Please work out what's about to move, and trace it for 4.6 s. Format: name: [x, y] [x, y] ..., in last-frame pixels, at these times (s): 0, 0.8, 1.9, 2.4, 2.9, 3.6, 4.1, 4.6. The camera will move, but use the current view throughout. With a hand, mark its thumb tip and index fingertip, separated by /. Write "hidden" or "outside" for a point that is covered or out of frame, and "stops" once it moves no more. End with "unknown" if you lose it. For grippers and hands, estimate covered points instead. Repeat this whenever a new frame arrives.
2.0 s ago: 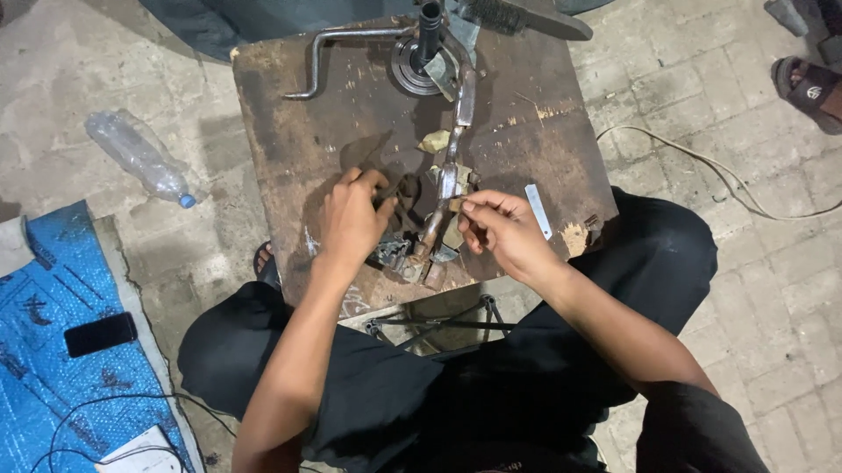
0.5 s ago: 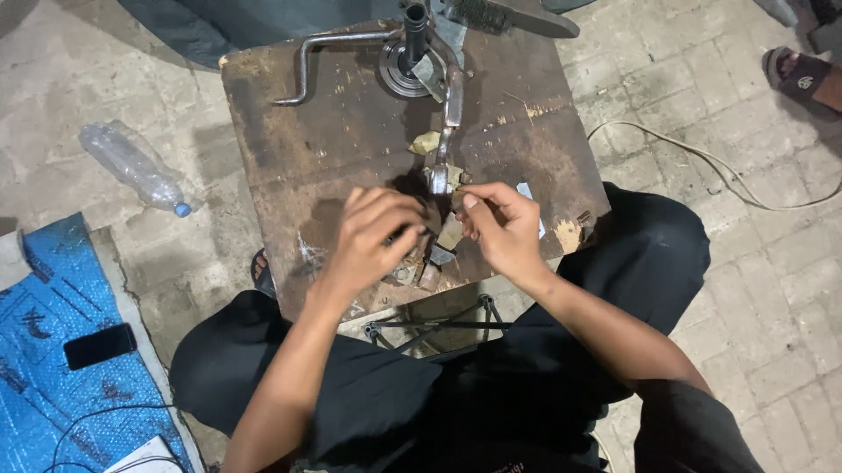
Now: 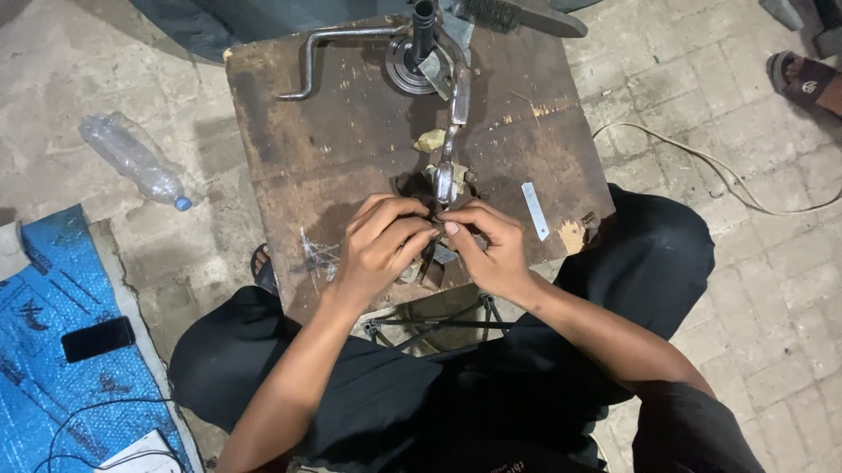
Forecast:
small brown piece of sandpaper: [439, 225] [437, 229] [444, 221] [437, 217] [422, 240] stops
left hand: [431, 221]/[429, 228] [424, 227]/[420, 235] [429, 227]/[422, 237] [431, 218]/[427, 224] [346, 175]/[339, 175] [398, 207]/[389, 199] stops
right hand: [450, 220]/[436, 220] [451, 222]/[440, 228] [455, 216]/[444, 218] [447, 219]/[438, 221] [438, 240]/[428, 241] stops

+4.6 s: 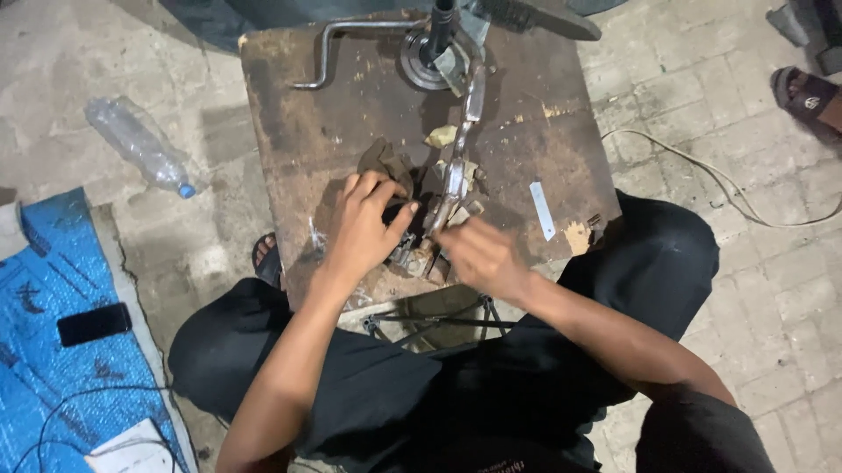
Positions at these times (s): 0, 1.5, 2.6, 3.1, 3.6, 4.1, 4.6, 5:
small brown piece of sandpaper: [433, 235] [444, 221] [439, 232] [448, 215] [451, 208] [445, 224] [439, 231] [453, 211]
right hand: [448, 237]/[442, 242] [451, 222]/[447, 227] [452, 232]/[446, 235] [460, 220]/[453, 224] [459, 215]/[450, 215] [458, 224]/[452, 226] [457, 232]/[447, 235] [459, 212]/[452, 212]

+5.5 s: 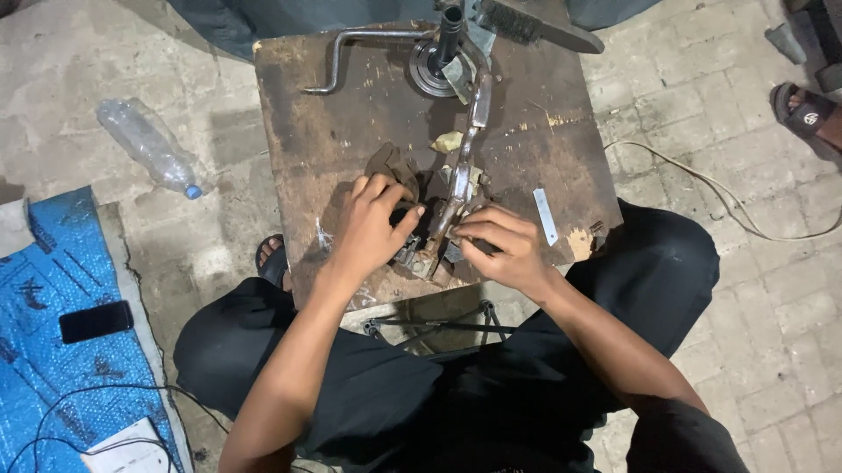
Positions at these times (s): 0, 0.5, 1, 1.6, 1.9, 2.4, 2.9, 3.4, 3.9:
small brown piece of sandpaper: [453, 234] [447, 227] [450, 218] [442, 231] [439, 231] [444, 224] [455, 206] [453, 225] [449, 224]
right hand: [461, 229]/[456, 234] [452, 227]/[455, 230] [455, 221]/[456, 223] [446, 229]/[449, 233] [446, 232]/[452, 232] [454, 228]/[454, 221] [465, 213]/[466, 207] [463, 232]/[462, 228] [459, 230]/[450, 225]

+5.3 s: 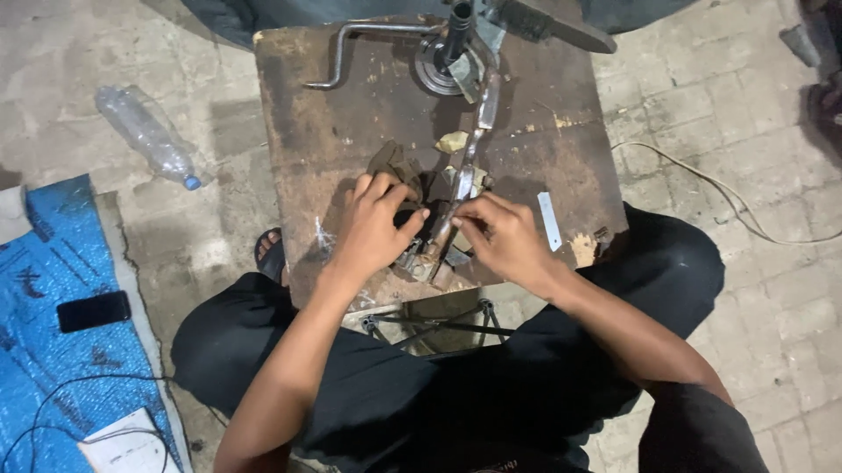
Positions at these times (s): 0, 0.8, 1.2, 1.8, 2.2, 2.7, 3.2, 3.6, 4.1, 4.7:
small brown piece of sandpaper: [453, 218] [440, 237] [452, 217] [450, 222] [441, 238] [441, 236] [442, 240] [452, 225] [443, 237] [446, 230]
right hand: [461, 222]/[457, 218] [449, 241]/[443, 238] [460, 222]/[456, 219] [459, 219]/[455, 222] [449, 239]/[446, 239] [450, 237]/[446, 237] [448, 237]/[443, 238] [456, 228]/[455, 227] [448, 238]/[450, 238] [450, 232]/[450, 233]

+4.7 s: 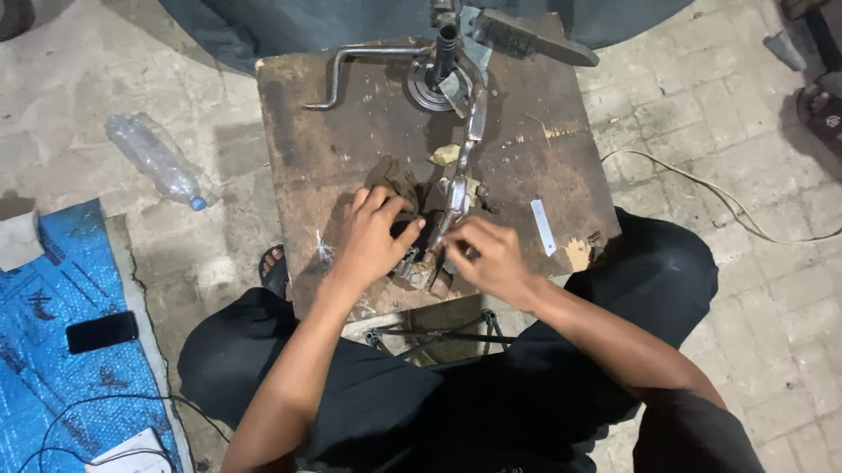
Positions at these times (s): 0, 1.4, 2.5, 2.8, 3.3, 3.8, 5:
small brown piece of sandpaper: [443, 240] [437, 248] [447, 236] [446, 238] [454, 227] [440, 248] [441, 247]

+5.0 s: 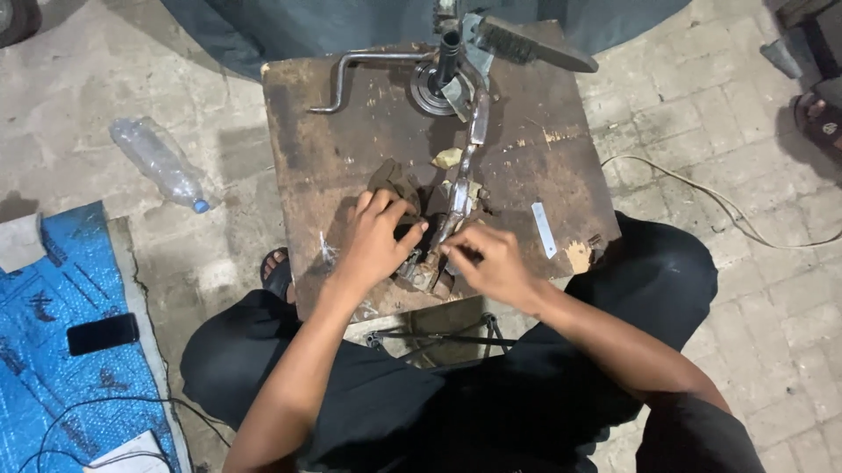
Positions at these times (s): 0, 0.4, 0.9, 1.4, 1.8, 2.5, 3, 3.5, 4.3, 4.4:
small brown piece of sandpaper: [442, 247] [443, 245] [443, 244] [451, 233] [448, 241] [440, 251] [451, 236] [456, 225] [442, 246] [451, 233]
right hand: [450, 250]/[446, 246] [450, 248]/[449, 243] [451, 247]/[448, 244] [459, 236]/[458, 232] [453, 244]/[453, 242] [446, 252]/[446, 250] [454, 235]/[458, 237] [459, 227]/[461, 226] [447, 246]/[449, 243] [455, 233]/[454, 232]

